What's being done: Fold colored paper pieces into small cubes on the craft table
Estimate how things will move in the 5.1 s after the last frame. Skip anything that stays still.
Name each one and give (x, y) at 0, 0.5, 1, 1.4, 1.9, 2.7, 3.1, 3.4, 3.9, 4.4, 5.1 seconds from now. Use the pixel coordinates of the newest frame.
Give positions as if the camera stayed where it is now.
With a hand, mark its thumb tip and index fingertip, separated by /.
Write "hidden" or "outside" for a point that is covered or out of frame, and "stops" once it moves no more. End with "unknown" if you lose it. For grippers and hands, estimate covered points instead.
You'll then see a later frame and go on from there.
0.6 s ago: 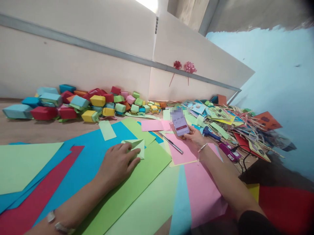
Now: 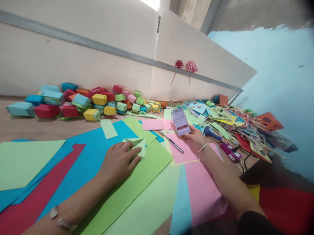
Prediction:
smartphone: (181, 122) (181, 122) (180, 123) (180, 123) (180, 123) (180, 124) (180, 123) (180, 124) (180, 124) (180, 123) (156, 112)

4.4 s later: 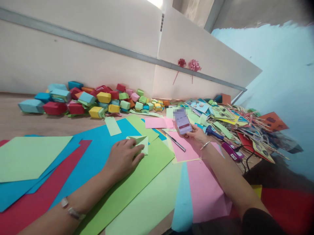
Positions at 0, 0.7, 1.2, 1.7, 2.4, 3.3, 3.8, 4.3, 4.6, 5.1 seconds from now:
smartphone: (183, 121) (159, 110) (146, 104) (147, 106) (148, 109) stops
folded light green paper: (141, 144) (141, 144) (141, 144) (141, 144) (143, 143) (146, 141) (145, 144) (144, 137) (142, 147) (140, 148)
left hand: (142, 151)/(143, 148) (142, 152)/(144, 149) (142, 152)/(144, 149) (142, 152)/(144, 148) (141, 151)/(140, 150) (141, 152)/(141, 152) (139, 147)/(140, 148) (125, 132)/(124, 130) (139, 142)/(135, 135) (139, 142)/(136, 137)

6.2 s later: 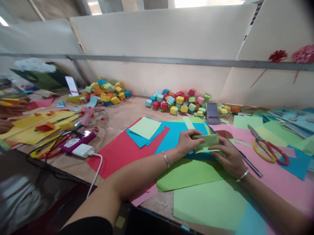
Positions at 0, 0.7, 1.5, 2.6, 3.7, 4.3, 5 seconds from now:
folded light green paper: (207, 143) (206, 143) (211, 142) (212, 138) (212, 143) (211, 142) (209, 145)
left hand: (206, 141)/(204, 137) (210, 141)/(208, 138) (215, 144)/(209, 136) (215, 143)/(207, 136) (212, 147)/(207, 138) (209, 143)/(204, 140) (218, 151)/(212, 146)
right hand: (211, 150)/(209, 150) (208, 150)/(207, 149) (214, 144)/(221, 147) (222, 140)/(225, 141) (221, 145)/(218, 142) (218, 145)/(216, 141) (210, 150)/(207, 148)

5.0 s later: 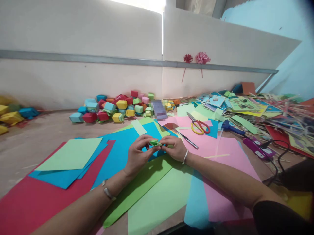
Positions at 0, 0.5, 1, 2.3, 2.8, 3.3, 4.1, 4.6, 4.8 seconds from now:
folded light green paper: (155, 143) (156, 144) (159, 143) (155, 138) (150, 140) (156, 146) (156, 141) (160, 137) (161, 137)
left hand: (161, 146)/(157, 143) (159, 145)/(159, 145) (156, 142)/(158, 142) (155, 139)/(148, 133) (160, 143)/(160, 137) (154, 151)/(157, 146) (156, 146)/(159, 143) (158, 142)/(158, 145) (158, 142)/(156, 148)
right hand: (159, 147)/(156, 145) (158, 146)/(157, 147) (159, 145)/(158, 146) (161, 140)/(160, 140) (154, 154)/(158, 150) (163, 145)/(158, 144) (160, 138)/(158, 139) (164, 135)/(162, 137) (166, 134)/(163, 136)

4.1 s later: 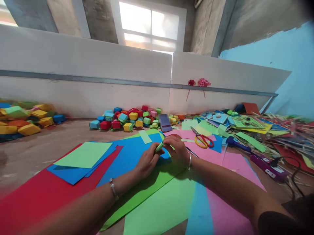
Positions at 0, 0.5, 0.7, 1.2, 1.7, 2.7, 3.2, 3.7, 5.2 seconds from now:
folded light green paper: (159, 148) (164, 145) (165, 145) (167, 142) (162, 139) (160, 141) (161, 145) (162, 145) (161, 148)
left hand: (159, 152)/(162, 150) (161, 148)/(161, 153) (161, 148)/(159, 155) (161, 147)/(157, 150) (159, 145)/(155, 144) (156, 144)/(151, 145) (157, 144)/(153, 143) (158, 145)/(156, 143) (161, 149)/(159, 151)
right hand: (163, 144)/(161, 145) (167, 142)/(166, 145) (169, 141)/(167, 143) (174, 134)/(174, 139) (172, 135)/(173, 139) (168, 137)/(169, 140) (168, 138)/(169, 142) (169, 138)/(170, 142) (164, 147)/(164, 148)

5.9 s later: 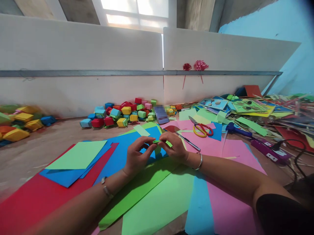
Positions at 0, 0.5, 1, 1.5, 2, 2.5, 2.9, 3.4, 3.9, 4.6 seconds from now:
folded light green paper: (157, 144) (160, 146) (160, 145) (158, 142) (155, 141) (154, 139) (155, 138) (157, 141) (156, 139) (156, 143)
left hand: (156, 144)/(155, 143) (156, 145)/(155, 146) (156, 145)/(154, 146) (156, 143)/(154, 141) (150, 137)/(150, 138) (149, 135)/(147, 136) (150, 135)/(146, 137) (155, 140)/(151, 139) (155, 139)/(154, 138) (159, 147)/(157, 147)

